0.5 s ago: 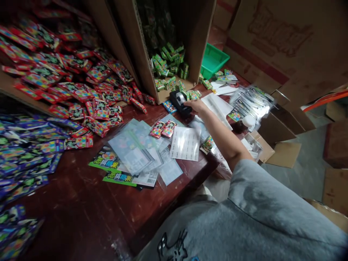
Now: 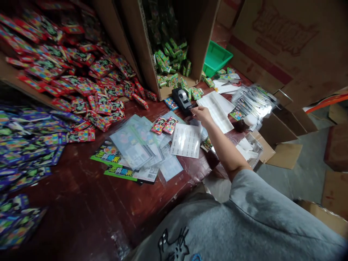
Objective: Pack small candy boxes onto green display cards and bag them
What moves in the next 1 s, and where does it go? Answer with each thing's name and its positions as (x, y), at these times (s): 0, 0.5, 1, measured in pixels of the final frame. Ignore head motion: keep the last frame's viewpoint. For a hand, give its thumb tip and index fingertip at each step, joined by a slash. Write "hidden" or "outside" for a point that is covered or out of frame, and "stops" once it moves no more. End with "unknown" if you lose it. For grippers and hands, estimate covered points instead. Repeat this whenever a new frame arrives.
piece of clear tape: (191, 107) (110, 184) outside
right hand: (188, 109)/(192, 112) (114, 187)/(110, 175) outside

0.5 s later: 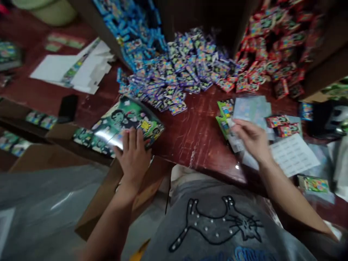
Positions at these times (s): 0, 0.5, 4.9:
piece of clear tape: (231, 126) (155, 140) hidden
left hand: (150, 150)/(137, 129) (150, 144)/(141, 129) (170, 126)/(171, 124)
right hand: (235, 130)/(234, 121) (153, 144)/(157, 140) (210, 107)/(211, 104)

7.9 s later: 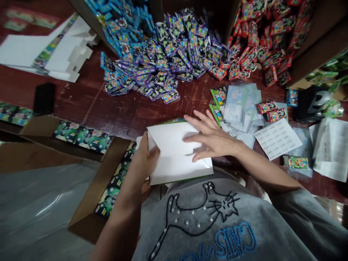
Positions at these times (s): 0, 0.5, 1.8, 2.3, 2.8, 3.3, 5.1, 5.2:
white folding display box with printed outside: (179, 152) (177, 152) (41, 126) (67, 105) (72, 110) stops
small purple candy box: hidden hidden hidden hidden hidden outside (134, 88) (136, 87)
left hand: (162, 146)/(154, 131) (158, 172)/(155, 157) (40, 163)/(14, 151) (95, 102)/(81, 89) (112, 66)/(99, 61) (148, 67)/(143, 68) (135, 91)/(126, 84) (137, 90)/(129, 82)
right hand: (190, 155)/(182, 140) (178, 147)/(180, 137) (117, 117)/(117, 103) (134, 71)/(129, 57) (126, 63)/(124, 52) outside (136, 31)/(133, 33) (139, 27)/(138, 29)

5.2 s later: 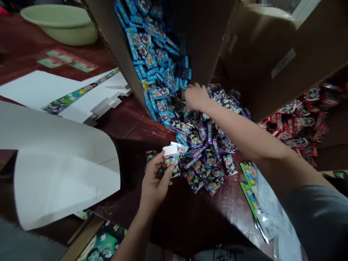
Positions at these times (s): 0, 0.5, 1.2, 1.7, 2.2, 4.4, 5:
small purple candy box: (172, 161) (174, 162) (214, 182) (256, 195) (265, 208) hidden hidden
left hand: (175, 168)/(164, 153) (175, 167)/(165, 152) (215, 187)/(202, 164) (253, 207)/(245, 187) (261, 207)/(247, 180) (168, 110)/(147, 101) unknown
right hand: (185, 101)/(181, 100) (170, 101)/(167, 103) (219, 173)/(217, 181) (273, 210)/(263, 190) (275, 207)/(268, 202) (180, 91)/(187, 75) (160, 78)/(174, 83)

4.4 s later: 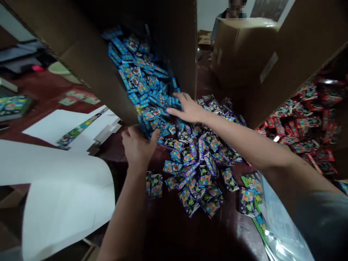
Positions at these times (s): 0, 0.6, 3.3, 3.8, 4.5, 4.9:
handful of blue candy boxes: (159, 120) (159, 120) (270, 168) stops
green display card in clear bag: (265, 226) (265, 226) (265, 226) (275, 243) outside outside
right hand: (167, 112)/(174, 95) (153, 99)/(168, 100) outside outside outside outside

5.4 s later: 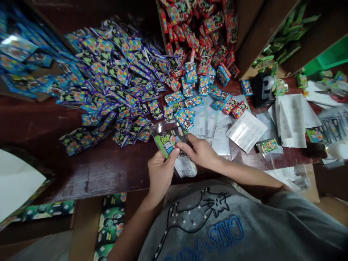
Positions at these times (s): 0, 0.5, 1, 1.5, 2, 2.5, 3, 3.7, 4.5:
green display card in clear bag: (174, 149) (155, 155) (157, 164) (157, 164) (157, 164) (157, 164) (157, 164) (174, 165) (190, 152)
small blue candy box: (185, 119) (185, 119) (184, 120) (202, 129) (207, 137) (199, 132) (183, 151) (207, 143) (204, 150)
small purple candy box: (170, 114) (170, 114) (170, 114) (172, 116) (190, 145) (200, 156) (197, 153) (220, 147) (209, 152)
left hand: (175, 149)/(173, 146) (165, 163)/(162, 163) (148, 176)/(134, 163) (171, 123)/(176, 103) (189, 135)/(181, 140) (194, 165)/(191, 166) (181, 160)/(185, 139) (168, 172)/(179, 153) (184, 163)/(186, 145)
right hand: (177, 144)/(182, 143) (175, 170)/(178, 171) (187, 130)/(171, 107) (193, 132)/(206, 126) (205, 136)/(206, 128) (198, 128)/(206, 123) (192, 165)/(192, 136) (207, 159)/(210, 133) (205, 163)/(200, 141)

